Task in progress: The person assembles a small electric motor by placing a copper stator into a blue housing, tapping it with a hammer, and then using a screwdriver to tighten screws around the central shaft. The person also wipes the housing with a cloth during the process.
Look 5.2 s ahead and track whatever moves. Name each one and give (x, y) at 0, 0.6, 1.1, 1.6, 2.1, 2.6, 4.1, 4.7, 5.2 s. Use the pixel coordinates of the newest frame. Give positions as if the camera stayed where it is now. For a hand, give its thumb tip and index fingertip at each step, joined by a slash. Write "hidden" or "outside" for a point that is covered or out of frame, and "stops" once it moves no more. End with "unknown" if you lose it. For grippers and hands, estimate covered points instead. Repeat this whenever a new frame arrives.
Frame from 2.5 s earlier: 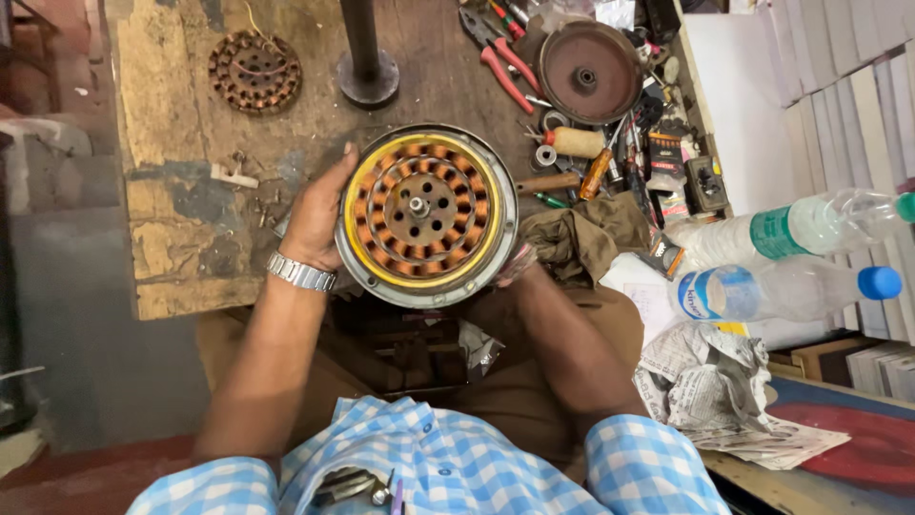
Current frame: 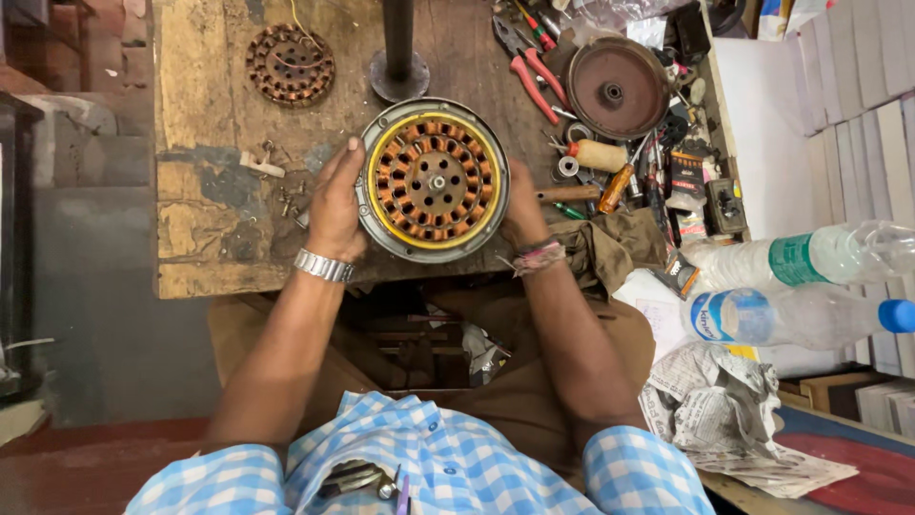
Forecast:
blue motor housing with copper stator: (432, 182) (443, 180) (437, 179) (440, 173) (419, 179) (399, 185) (417, 178) (374, 159) (418, 154)
round white and blue motor cover with brown inside: (616, 89) (616, 89) (616, 89) (616, 89) (616, 89) (616, 89) (599, 87) (673, 114) (540, 183)
left hand: (353, 146)/(379, 138) (410, 199)/(400, 149) (404, 185)/(393, 143) (389, 143)/(383, 134) (381, 162)/(374, 134) (364, 200)/(340, 154) (415, 144)/(436, 156) (377, 133)/(424, 125) (382, 115)/(424, 110)
right hand: (481, 162)/(466, 154) (489, 165)/(486, 144) (505, 164)/(484, 143) (509, 133)/(471, 139) (468, 135)/(485, 112) (639, 129)/(632, 133) (627, 98)/(619, 99) (624, 107)/(613, 83) (588, 160)/(544, 129)

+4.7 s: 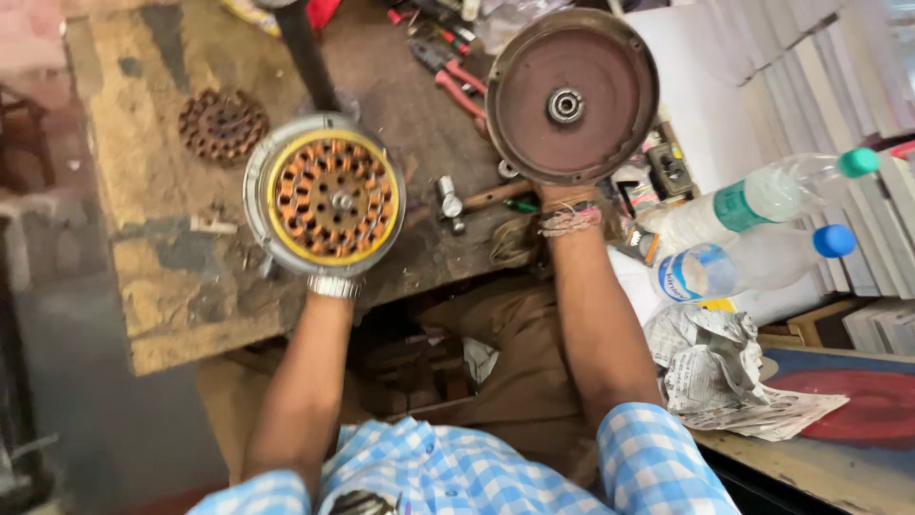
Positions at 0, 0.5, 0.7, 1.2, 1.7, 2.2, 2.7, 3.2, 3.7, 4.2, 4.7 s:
blue motor housing with copper stator: (326, 196) (370, 182) (384, 186) (413, 192) (410, 194) (420, 201) (423, 200) (425, 198) (397, 208) (350, 234) hidden
round white and blue motor cover with brown inside: (572, 97) (483, 185) (438, 186) (456, 187) (457, 194) (458, 193) (463, 189) (464, 188) (405, 207) (385, 223) (387, 230)
left hand: (324, 172)/(366, 154) (327, 153)/(366, 140) (339, 163)/(375, 152) (363, 173)/(378, 141) (361, 178)/(380, 143) (374, 183)/(379, 153) (375, 185)/(380, 160) (375, 183)/(406, 174) (377, 179)/(423, 160) (427, 216)/(417, 166) (434, 237)/(415, 184)
right hand: (545, 97)/(532, 77) (532, 154)/(486, 133) (477, 150)/(419, 146) (472, 151)/(419, 150) (476, 163)/(423, 161) (481, 171)/(432, 163) (492, 174)/(433, 170) (495, 176)/(437, 162) (421, 223)/(420, 135) (367, 258)/(371, 174) (446, 191)/(450, 133)

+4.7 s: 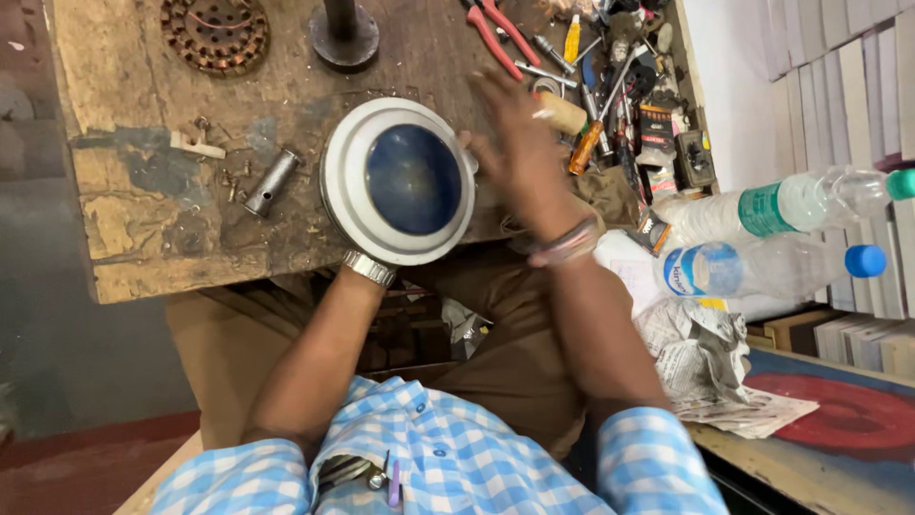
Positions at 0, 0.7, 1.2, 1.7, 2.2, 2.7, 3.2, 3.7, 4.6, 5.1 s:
round white and blue motor cover with brown inside: (399, 182) (376, 173) (387, 184) (386, 179) (385, 179) (368, 177) (362, 164) (365, 158) hidden hidden
ball-peen hammer with wooden handle: (524, 157) (524, 157) (524, 157) (524, 157) (524, 157) (477, 160) (489, 107) (405, 183) (403, 175) (401, 186)
left hand: (440, 194)/(425, 133) (421, 182)/(398, 128) (429, 189)/(410, 141) (430, 185)/(409, 135) (401, 173)/(405, 128) (419, 195)/(414, 148) (413, 172)/(404, 129) (425, 185)/(400, 131) unknown
right hand: (459, 146)/(473, 82) (428, 163)/(441, 114) (366, 236)/(374, 141) (365, 235)/(377, 136) (360, 237)/(370, 133) (497, 153)/(502, 152) (493, 168)/(508, 111) (432, 227)/(425, 167) (437, 219)/(433, 163) (435, 231)/(431, 184)

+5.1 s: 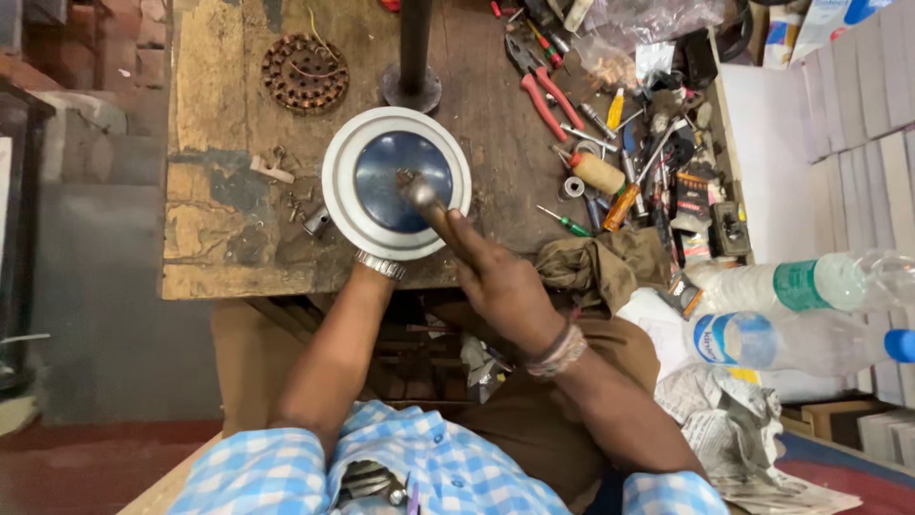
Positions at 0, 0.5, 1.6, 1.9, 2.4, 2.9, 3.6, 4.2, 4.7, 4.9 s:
blue motor housing with copper stator: hidden hidden hidden hidden hidden hidden hidden (424, 187) (444, 195) (443, 193)
ball-peen hammer with wooden handle: (443, 223) (445, 215) (542, 226) (453, 218) (445, 218) (491, 226) (468, 210) (537, 146) (561, 141) (551, 143)
right hand: (469, 269)/(471, 224) (467, 270)/(470, 219) (523, 284)/(542, 230) (474, 271)/(472, 218) (479, 282)/(479, 229) (507, 285)/(521, 235) (470, 257)/(471, 208) (532, 173)/(522, 136) (514, 178)/(517, 144) (539, 189)/(547, 164)

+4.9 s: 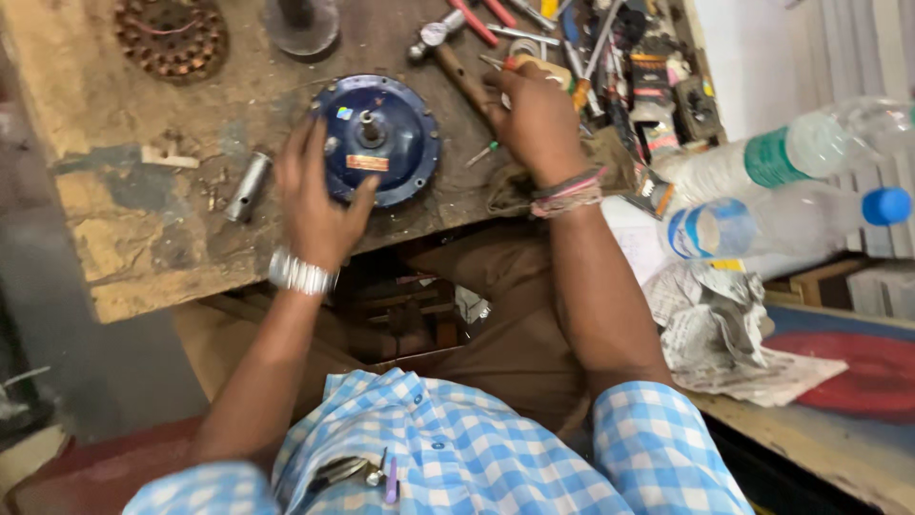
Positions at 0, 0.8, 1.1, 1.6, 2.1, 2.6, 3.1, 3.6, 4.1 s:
olive-brown cloth rag: (600, 164) (401, 103) (466, 76) (483, 117) (483, 109) (158, 200) (157, 252) (155, 283) (155, 283)
left hand: (376, 180)/(319, 120) (340, 98)/(392, 70) (486, 117)/(501, 97) (503, 79)/outside (494, 214)/(470, 170) (147, 168)/(116, 189) (243, 246)/(180, 224) (324, 143)/(306, 149) (326, 120)/(318, 135)
right hand: (486, 109)/(489, 77) (460, 169)/(453, 117) (490, 95)/(532, 30) (468, 157)/(433, 134) (534, 105)/(504, 80) (411, 246)/(384, 186) (476, 145)/(473, 98) (428, 136)/(439, 116) (418, 103)/(435, 117)

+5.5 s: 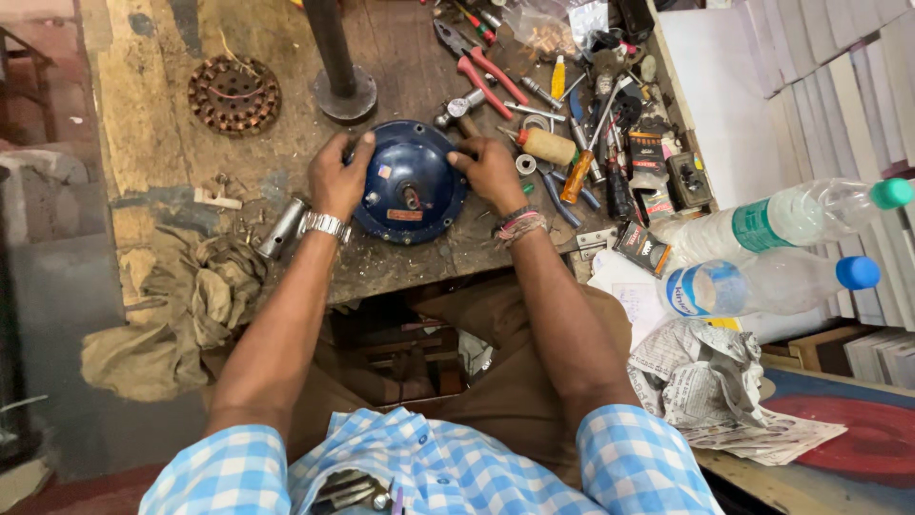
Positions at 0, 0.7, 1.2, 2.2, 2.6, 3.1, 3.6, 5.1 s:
left hand: (371, 132)/(357, 144) (384, 139)/(368, 145) (381, 139)/(365, 146) (364, 142)/(358, 147) (378, 146)/(374, 142) (219, 217)/(211, 213) (261, 218)/(271, 205) (279, 251)/(259, 242)
right hand: (447, 156)/(455, 146) (457, 161)/(459, 150) (449, 149)/(452, 142) (442, 149)/(440, 139) (447, 163)/(452, 154) (483, 139)/(490, 118) (477, 149)/(485, 127) (479, 162)/(483, 149)

